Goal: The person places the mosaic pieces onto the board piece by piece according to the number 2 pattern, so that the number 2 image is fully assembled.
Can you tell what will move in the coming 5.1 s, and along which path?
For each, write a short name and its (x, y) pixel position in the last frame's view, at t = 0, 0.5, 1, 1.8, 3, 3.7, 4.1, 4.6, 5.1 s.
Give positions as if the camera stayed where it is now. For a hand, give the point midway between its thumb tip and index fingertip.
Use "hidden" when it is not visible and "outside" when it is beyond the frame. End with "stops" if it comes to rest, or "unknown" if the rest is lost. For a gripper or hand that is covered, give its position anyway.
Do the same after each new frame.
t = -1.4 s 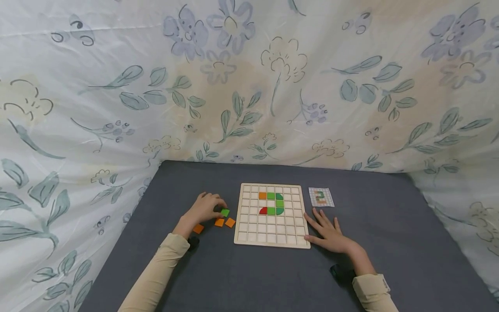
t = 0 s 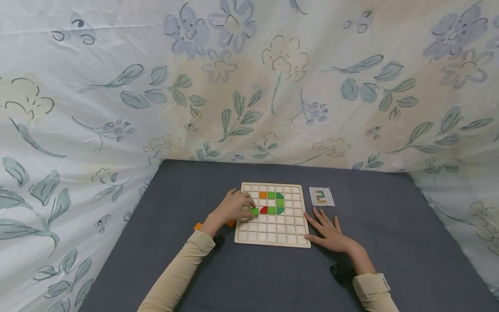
green square tile: (255, 211) (264, 216) stops
left hand: (257, 215) (266, 219) (266, 220) (264, 220) (262, 219) (236, 219) (224, 222) (214, 226) (203, 231)

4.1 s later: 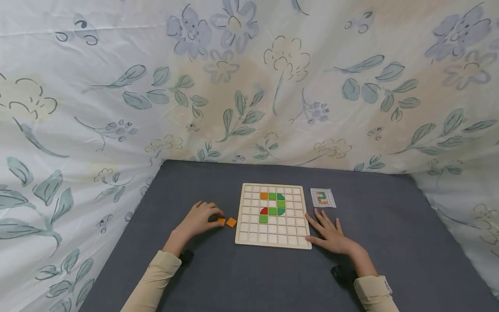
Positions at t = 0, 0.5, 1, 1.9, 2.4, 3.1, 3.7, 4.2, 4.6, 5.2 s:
orange square tile: hidden hidden (200, 228) (212, 224) (225, 220) (243, 221) (256, 225) (263, 228) stops
left hand: (225, 222) (215, 226) (204, 231) (212, 228) (226, 224) (244, 224) (257, 227) (265, 229) (267, 230) (259, 225)

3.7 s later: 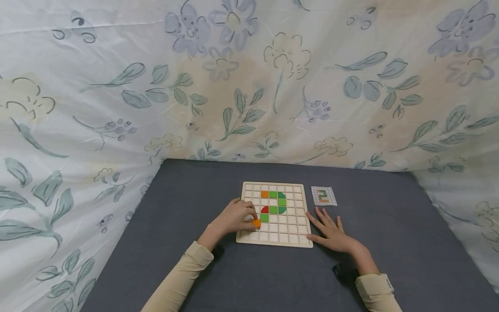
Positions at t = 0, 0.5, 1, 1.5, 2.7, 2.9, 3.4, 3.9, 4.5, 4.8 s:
orange square tile: (221, 221) (221, 221) (221, 221) hidden (222, 221) (222, 221) (225, 219) (231, 216) (243, 217) (253, 219)
left hand: (258, 226) (265, 228) (267, 229) (260, 224) (224, 224) (223, 224) (225, 222) (232, 220) (245, 221) (254, 222)

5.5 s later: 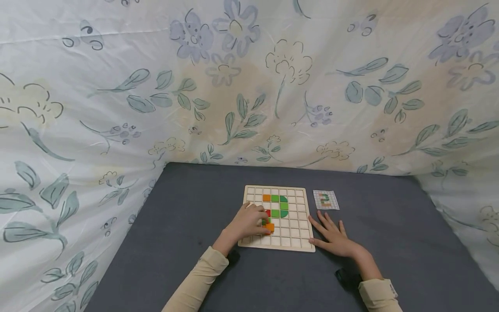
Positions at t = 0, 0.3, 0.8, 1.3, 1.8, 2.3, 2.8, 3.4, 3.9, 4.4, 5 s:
left hand: (272, 230) (276, 232) (278, 233) (278, 233) (274, 232) (262, 228) (249, 225) (238, 226) (235, 226) (234, 227) (240, 223)

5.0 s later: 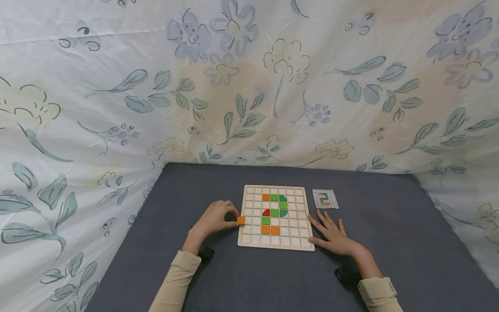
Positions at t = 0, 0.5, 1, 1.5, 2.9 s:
orange square tile: (241, 220) (253, 222) (264, 225) (274, 227) (285, 231)
left hand: (240, 223) (252, 224) (264, 227) (273, 229) (285, 232)

